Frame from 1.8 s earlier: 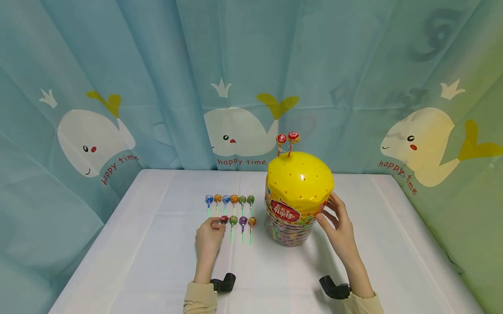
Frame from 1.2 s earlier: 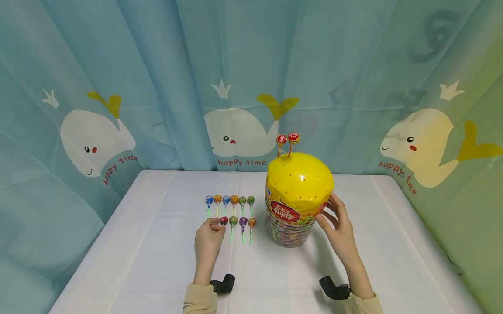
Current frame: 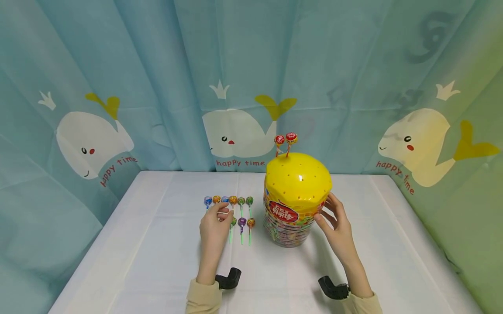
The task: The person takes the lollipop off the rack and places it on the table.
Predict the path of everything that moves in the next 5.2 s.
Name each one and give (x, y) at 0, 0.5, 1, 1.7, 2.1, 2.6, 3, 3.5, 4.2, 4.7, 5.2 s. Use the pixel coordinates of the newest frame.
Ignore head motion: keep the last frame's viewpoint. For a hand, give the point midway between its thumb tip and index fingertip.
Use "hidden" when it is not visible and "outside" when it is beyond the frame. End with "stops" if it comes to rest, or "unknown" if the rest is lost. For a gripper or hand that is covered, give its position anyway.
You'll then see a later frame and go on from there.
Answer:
red and orange lollipop: (292, 139) (292, 139) (292, 139) (292, 139) (292, 139) (291, 139) (291, 139) (291, 137) (284, 137) (271, 152) (259, 172)
left hand: (230, 209) (239, 193) (250, 177) (272, 154) (285, 145) (288, 145) (289, 144) (289, 141) (283, 141) (269, 157) (257, 178)

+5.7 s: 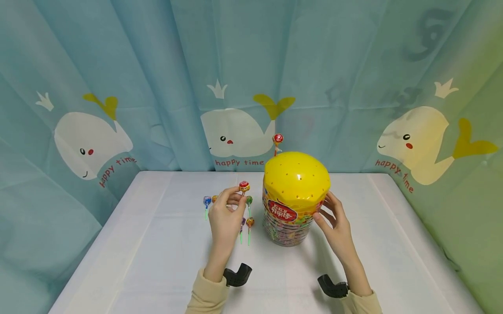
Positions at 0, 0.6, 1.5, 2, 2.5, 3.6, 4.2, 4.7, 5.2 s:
red and orange lollipop: (244, 188) (226, 199) (215, 215) (214, 220) (215, 221) (215, 222) hidden hidden hidden
left hand: (242, 194) (224, 205) (213, 221) (209, 226) (211, 228) (211, 221) (220, 211) (229, 198) (236, 176)

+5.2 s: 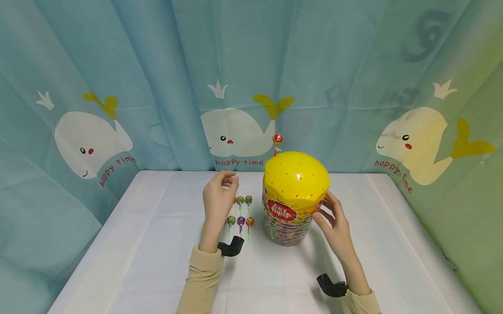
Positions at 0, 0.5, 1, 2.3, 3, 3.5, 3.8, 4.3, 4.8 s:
red and orange lollipop: (277, 140) (277, 140) (277, 140) (277, 138) (267, 136) (255, 150) (247, 164) (236, 180) (225, 194)
left hand: (236, 176) (250, 156) (268, 147) (278, 142) (267, 142) (255, 156) (248, 169) (236, 186) (225, 200)

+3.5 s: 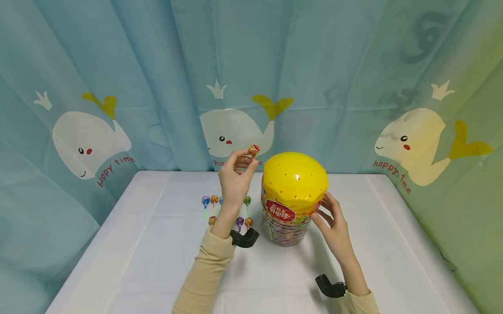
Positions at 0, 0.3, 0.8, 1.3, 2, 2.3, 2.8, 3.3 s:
red and orange lollipop: (254, 151) (246, 164) (234, 181) (224, 195) (207, 207) (203, 214) (202, 221) (203, 222)
left hand: (254, 156) (247, 170) (235, 186) (224, 201) (207, 213) (202, 220) (200, 227) (201, 228)

